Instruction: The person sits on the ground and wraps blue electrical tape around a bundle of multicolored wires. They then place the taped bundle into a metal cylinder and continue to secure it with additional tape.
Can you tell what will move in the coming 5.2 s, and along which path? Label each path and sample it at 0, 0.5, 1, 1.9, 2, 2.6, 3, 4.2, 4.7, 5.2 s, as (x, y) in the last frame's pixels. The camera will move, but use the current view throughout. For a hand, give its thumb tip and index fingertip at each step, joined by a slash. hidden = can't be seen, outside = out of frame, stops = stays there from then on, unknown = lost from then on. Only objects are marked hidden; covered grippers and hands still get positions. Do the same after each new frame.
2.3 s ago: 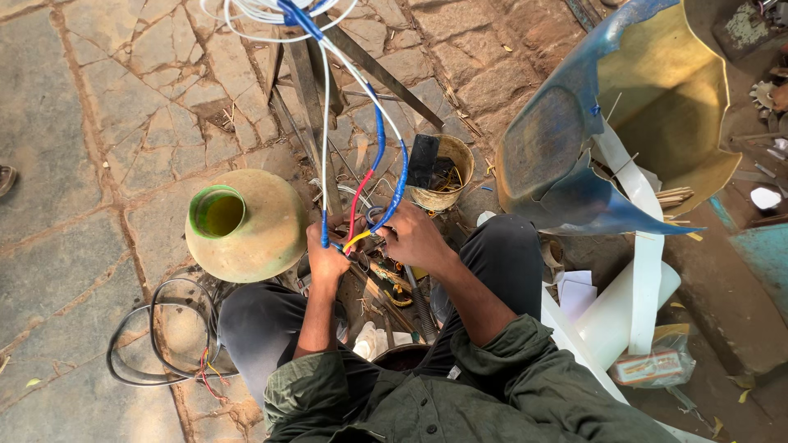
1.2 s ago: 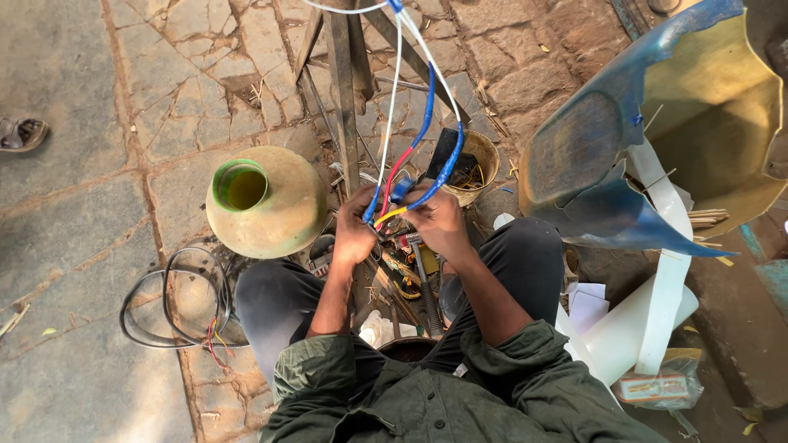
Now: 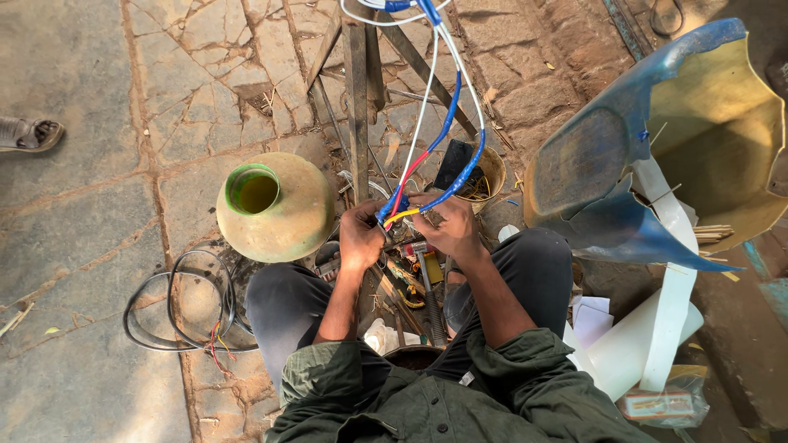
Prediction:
blue electrical tape roll: (398, 204) hidden hidden (500, 344) (491, 331) (498, 300) (485, 276) (413, 269) (430, 308) (426, 295)
bundle of multicolored wires: (421, 170) (427, 169) (419, 168) (441, 269) (449, 254) (445, 236) (446, 213) (459, 201) stops
left hand: (386, 222)/(395, 206) (395, 221)/(398, 211) (400, 217)/(399, 213) (408, 353)/(419, 356) (413, 318)/(419, 331) (405, 294)/(426, 284) (414, 290)/(433, 282) (407, 292)/(391, 251) (414, 283)/(415, 268) (420, 309)/(428, 301)
right hand: (417, 213)/(415, 200) (416, 214)/(415, 200) (410, 218)/(408, 189) (558, 370)/(464, 304) (540, 360)/(466, 288) (525, 318)/(482, 272) (532, 283)/(479, 234) (415, 293)/(411, 244) (421, 321)/(419, 267) (416, 326)/(394, 292)

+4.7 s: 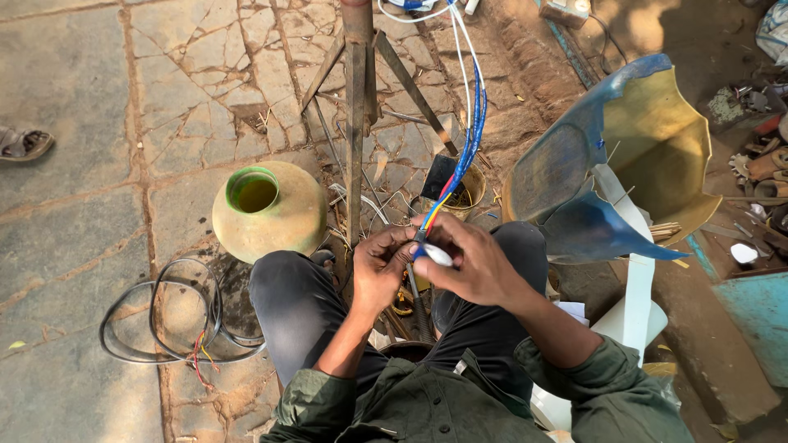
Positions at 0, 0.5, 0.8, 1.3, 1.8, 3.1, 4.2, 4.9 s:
blue electrical tape roll: (432, 256) (430, 240) (439, 258) (419, 223) (434, 257) (467, 237) (423, 232) (462, 257)
left hand: (414, 249)/(415, 235) (421, 268)/(427, 263) (420, 251)/(424, 238) (431, 258)/(435, 255) (431, 257)/(436, 248) (438, 253)/(442, 244) (440, 265)/(447, 264) (441, 258)/(443, 243)
right hand: (426, 265)/(422, 223) (421, 267)/(402, 239) (439, 286)/(428, 232) (401, 232)/(396, 216) (456, 285)/(441, 246) (458, 270)/(463, 243) (436, 276)/(423, 245) (456, 270)/(440, 237)

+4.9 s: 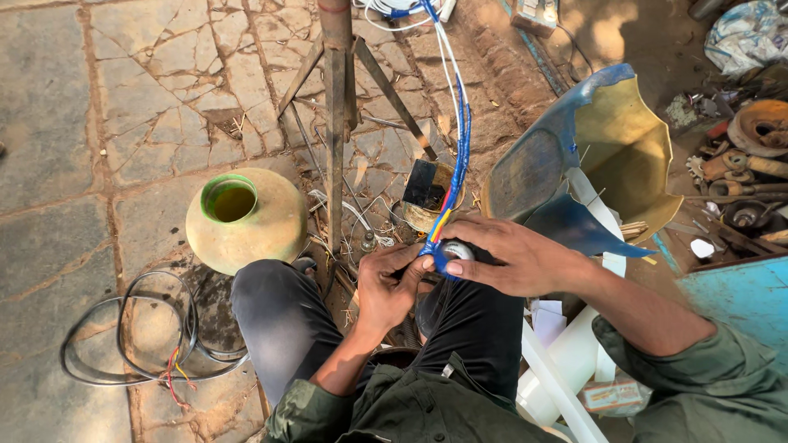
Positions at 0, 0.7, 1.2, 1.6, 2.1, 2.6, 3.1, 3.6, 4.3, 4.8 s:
blue electrical tape roll: (453, 258) (411, 241) (408, 231) (413, 250) (386, 254) (398, 229) (397, 218) (397, 231) (389, 219) (411, 239)
bundle of multicolored wires: (457, 180) (439, 172) (436, 168) (432, 183) (425, 174) (438, 166) (435, 164) (437, 159) (433, 168) (431, 166)
left hand: (431, 261)/(432, 246) (418, 260)/(414, 249) (413, 248)/(405, 238) (412, 266)/(412, 258) (390, 262)/(393, 257) (402, 248)/(401, 242) (400, 234)/(388, 225) (432, 253)/(417, 240) (399, 234)/(411, 246) (393, 240)/(402, 228)
right hand: (448, 271)/(430, 240) (429, 213)/(426, 205) (416, 211)/(411, 199) (440, 194)/(430, 180) (428, 171)/(415, 156) (417, 201)/(408, 187) (411, 196)/(404, 193) (423, 189)/(433, 169) (417, 247)/(379, 212) (436, 266)/(426, 232)

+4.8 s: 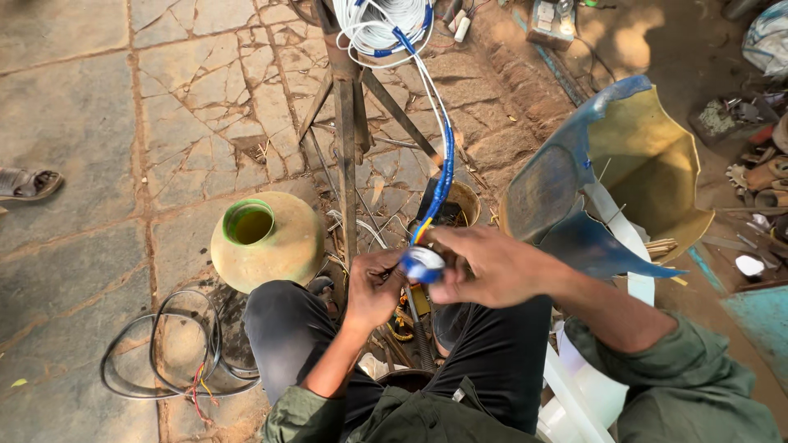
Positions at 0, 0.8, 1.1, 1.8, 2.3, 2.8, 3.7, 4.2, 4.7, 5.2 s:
blue electrical tape roll: (422, 265) (417, 261) (415, 237) (435, 243) (425, 263) (451, 257) (447, 246) (442, 245) (430, 271) (412, 272)
bundle of multicolored wires: (441, 193) (443, 194) (445, 192) (448, 196) (449, 197) (438, 193) (442, 197) (438, 191) (431, 191) (405, 189)
left hand: (406, 264)/(414, 253) (419, 268)/(429, 262) (420, 258)/(431, 264) (426, 267)/(435, 261) (430, 270)/(437, 266) (427, 259)/(426, 240) (434, 229)/(433, 211) (433, 225)/(433, 213) (434, 224)/(442, 216) (404, 224)/(406, 235)
right hand: (446, 291)/(437, 257) (434, 283)/(417, 248) (409, 262)/(387, 240) (439, 278)/(411, 249) (449, 273)/(434, 236) (436, 215)/(437, 211) (445, 205)/(442, 195) (438, 206)/(435, 191) (427, 195)/(418, 173) (403, 173)/(392, 164)

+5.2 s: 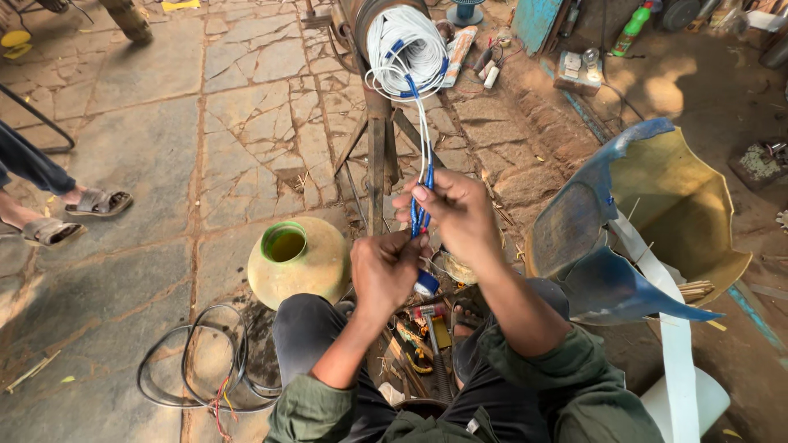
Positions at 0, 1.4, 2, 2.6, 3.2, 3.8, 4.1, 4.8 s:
blue electrical tape roll: (425, 283) (419, 282) (419, 256) (418, 240) (420, 232) (431, 227) (447, 239) (414, 236)
bundle of multicolored wires: (421, 207) (435, 221) (435, 217) (442, 219) (444, 210) stops
left hand: (419, 239)/(421, 249) (445, 304)/(440, 291) (408, 262)/(418, 286) (425, 273)/(434, 273) (425, 267)/(433, 265) (436, 266)/(441, 264) (419, 258)/(424, 247) (433, 255)/(440, 258)
right hand: (419, 191)/(410, 185) (450, 178)/(436, 197) (429, 286)/(394, 254) (393, 253)/(389, 242) (398, 242)/(394, 224) (402, 217)/(403, 201) (446, 270)/(430, 243) (449, 225)/(440, 213)

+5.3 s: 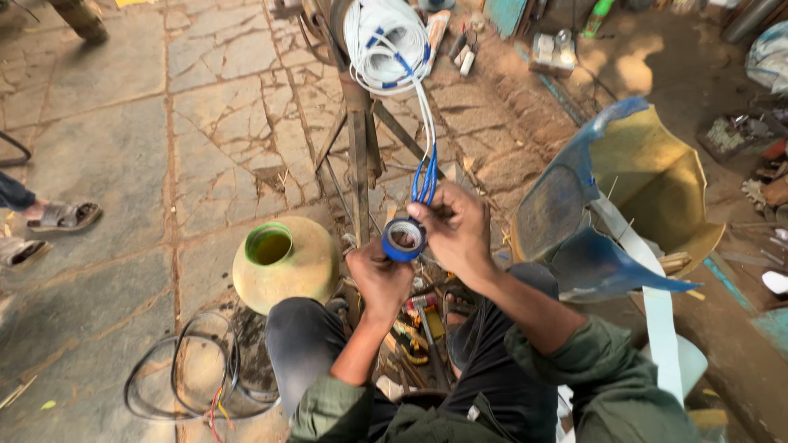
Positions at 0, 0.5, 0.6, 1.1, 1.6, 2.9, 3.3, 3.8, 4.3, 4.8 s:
blue electrical tape roll: (404, 239) (392, 233) (395, 226) (434, 231) (401, 252) (420, 238) (417, 265) (451, 242) (420, 229) (416, 226)
bundle of multicolored wires: (424, 192) (423, 203) (421, 203) (420, 211) (428, 215) (434, 218) (430, 217) (433, 216) (430, 213) (428, 207)
left hand: (400, 246)/(398, 253) (396, 247)/(409, 261) (386, 237)/(400, 250) (410, 250)/(407, 235) (412, 267)/(416, 257) (431, 262)/(440, 269) (421, 265)/(430, 260) (415, 261)/(418, 250) (421, 254)/(422, 252) (427, 253)/(425, 251)
right hand: (415, 207)/(430, 215) (414, 214)/(411, 209) (414, 215)/(407, 215) (413, 252)/(399, 212) (405, 270)/(411, 232) (443, 280)/(401, 242) (439, 284)/(423, 267) (459, 272)/(447, 248) (427, 268)/(394, 227) (391, 216)/(383, 204)

